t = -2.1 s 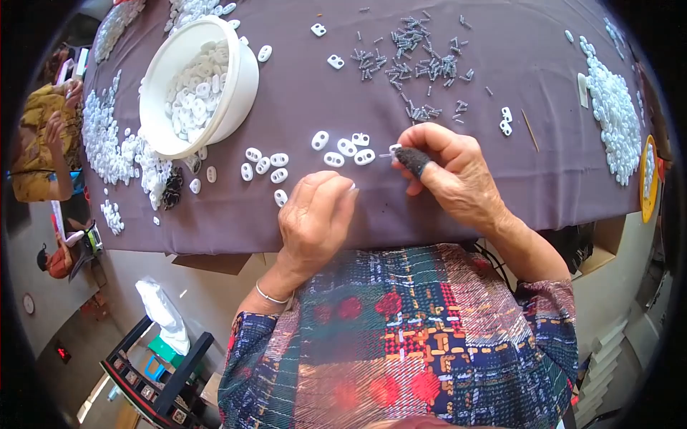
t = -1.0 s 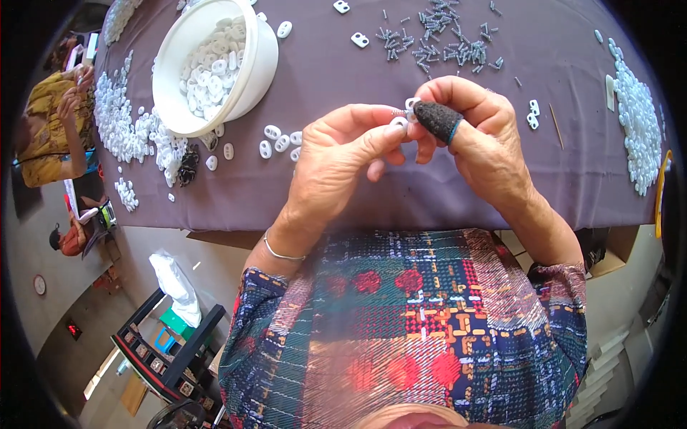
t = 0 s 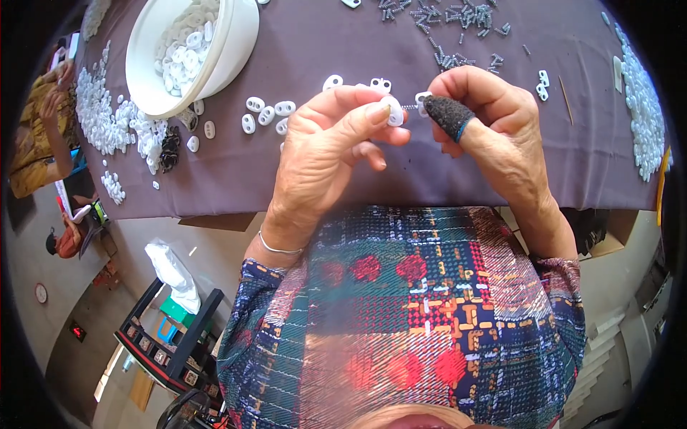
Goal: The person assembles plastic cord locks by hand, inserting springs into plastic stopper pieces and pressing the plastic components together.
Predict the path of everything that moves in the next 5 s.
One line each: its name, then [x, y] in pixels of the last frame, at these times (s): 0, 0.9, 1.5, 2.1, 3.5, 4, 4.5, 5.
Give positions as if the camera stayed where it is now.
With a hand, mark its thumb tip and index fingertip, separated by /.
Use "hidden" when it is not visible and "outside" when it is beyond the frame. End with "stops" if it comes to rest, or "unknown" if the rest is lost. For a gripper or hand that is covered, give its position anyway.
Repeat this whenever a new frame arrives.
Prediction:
white oval cord lock housing: [392, 110] [394, 120] [394, 117] [397, 115] [409, 121] stops
white two-hole cord lock plunger: [423, 103] [410, 112] [404, 113] [405, 112] hidden hidden hidden hidden
left hand: [374, 105]/[384, 97] [388, 115]/[385, 107] [385, 115]/[386, 106] [388, 113]/[388, 106] [391, 117]/[392, 114] [392, 122]/[391, 121] [390, 122]/[393, 120] [394, 117]/[394, 113]
right hand: [437, 102]/[430, 99] [446, 122]/[424, 109] [424, 110]/[412, 112] [422, 106]/[414, 113] [413, 142]/[428, 118] [417, 145]/[427, 132] [417, 144]/[417, 126] [423, 144]/[416, 117]

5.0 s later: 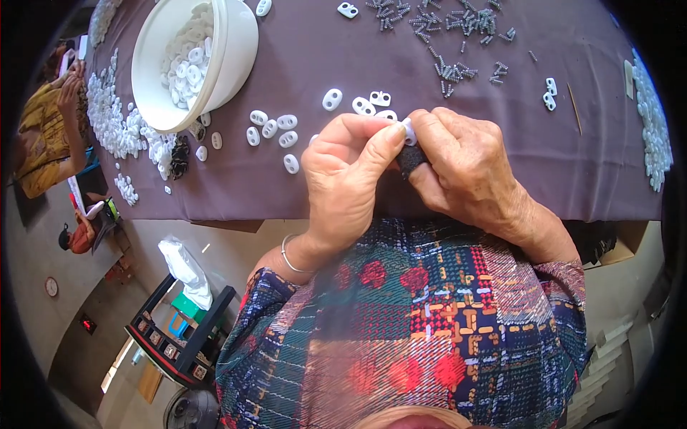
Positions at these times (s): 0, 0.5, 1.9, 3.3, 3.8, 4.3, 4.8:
white oval cord lock housing: [408, 132] [412, 130] [170, 84] hidden hidden hidden hidden
white two-hole cord lock plunger: [380, 99] [380, 99] [380, 99] [410, 141] [466, 111] [473, 100] [461, 114]
left hand: [393, 130]/[394, 126] [391, 129]/[396, 123] [183, 88]/[160, 88] [399, 143]/[398, 134] [420, 122]/[411, 108] [425, 76]/[423, 65] [390, 92]/[381, 77]
right hand: [424, 156]/[416, 130] [418, 150]/[412, 108] [429, 131]/[411, 91] [427, 159]/[419, 145] [476, 119]/[473, 101] [486, 121]/[480, 97] [475, 125]/[471, 111]

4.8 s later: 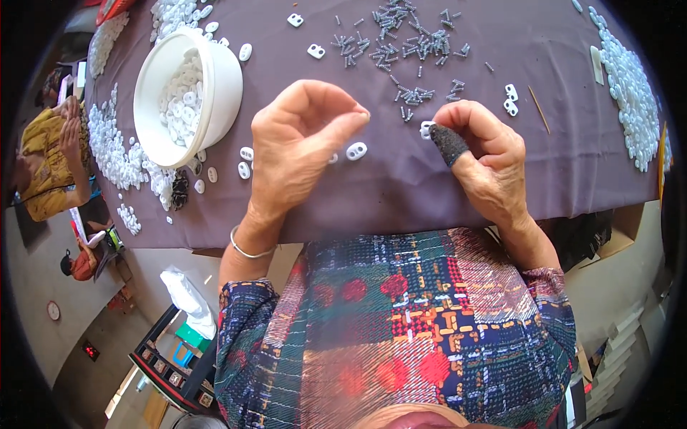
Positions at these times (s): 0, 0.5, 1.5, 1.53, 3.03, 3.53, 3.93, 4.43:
white two-hole cord lock plunger: [427, 130] [396, 142] [388, 139] [388, 139] [394, 137] [401, 136] stops
left hand: [361, 118]/[352, 106] [374, 148]/[362, 127] [377, 146]/[366, 132] [377, 146]/[366, 131] [387, 145]/[387, 144] [389, 143]/[389, 144] [392, 143]/[392, 141] [391, 136]/[392, 141]
right hand: [442, 138]/[437, 126] [411, 148]/[408, 133] [409, 145]/[396, 132] [410, 147]/[397, 133] [417, 139]/[401, 134] [423, 143]/[408, 134] [428, 145]/[409, 136] [424, 140]/[409, 135]

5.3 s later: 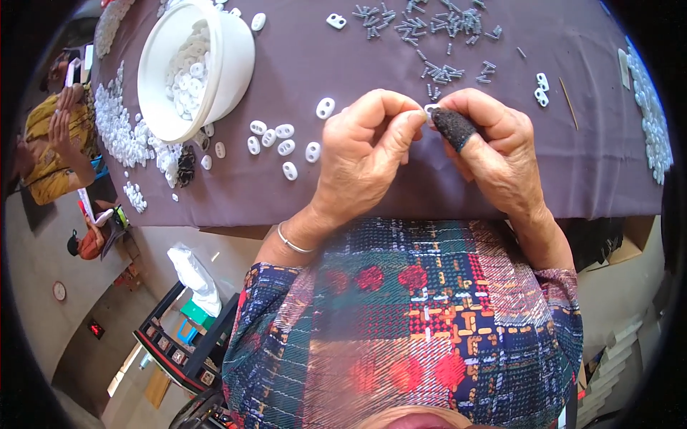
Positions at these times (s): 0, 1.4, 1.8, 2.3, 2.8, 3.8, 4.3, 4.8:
white two-hole cord lock plunger: [430, 113] [441, 114] [433, 117] [433, 119] [433, 119] [451, 111] [434, 126] [430, 129]
small metal spring: hidden [426, 116] [419, 119] [419, 120] [420, 122] [436, 112] [420, 129] [418, 132]
white oval cord lock housing: hidden [358, 120] [379, 123] [385, 132] [391, 134] [398, 132] [401, 132] [404, 132]
left hand: [419, 117]/[418, 117] [351, 124]/[342, 106] [377, 126]/[371, 108] [382, 137]/[380, 115] [388, 143]/[385, 122] [405, 139]/[413, 124] [388, 123]/[388, 114] [394, 126]/[394, 115]
right hand: [446, 117]/[436, 114] [454, 120]/[443, 118] [448, 120]/[437, 119] [447, 121]/[438, 121] [445, 123]/[437, 121] [464, 113]/[453, 112] [458, 146]/[443, 126] [458, 147]/[442, 129]

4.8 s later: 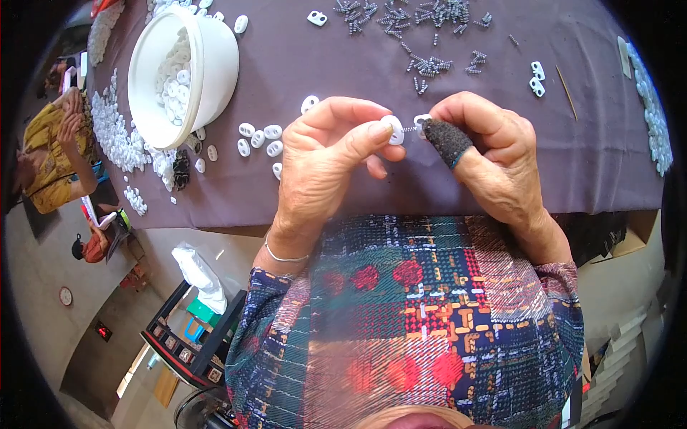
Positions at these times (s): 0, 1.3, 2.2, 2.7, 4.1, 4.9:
white two-hole cord lock plunger: [422, 125] [413, 128] [406, 120] hidden hidden hidden
white oval cord lock housing: [393, 130] [402, 133] [399, 126] [409, 133] [333, 129] hidden
left hand: [382, 124]/[383, 112] [395, 133]/[390, 120] [384, 120]/[385, 112] [392, 134]/[395, 126] [305, 133]/[312, 131] [367, 122]/[361, 107]
right hand: [452, 144]/[434, 125] [437, 132]/[424, 128] [414, 147]/[420, 115] [412, 158]/[420, 127] [406, 161]/[405, 115] [470, 106]/[459, 75]

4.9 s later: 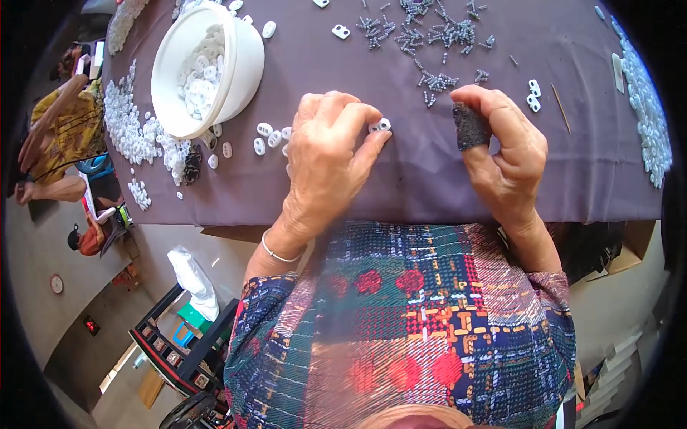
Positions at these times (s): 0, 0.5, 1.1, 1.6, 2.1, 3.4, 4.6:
white two-hole cord lock plunger: [340, 31] [340, 31] [341, 33] [349, 43] [406, 105] [455, 114] [429, 124]
left hand: [376, 135]/[372, 120] [414, 108]/[412, 91] [351, 43]/[341, 33] [349, 55]/[339, 41] [395, 103]/[388, 99] [403, 113]/[394, 103] [403, 87]/[396, 75]
right hand: [471, 124]/[462, 95] [476, 113]/[469, 85] [472, 133]/[461, 106] [467, 137]/[457, 109] [463, 142]/[450, 108] [461, 138]/[458, 113] [449, 147]/[445, 128]

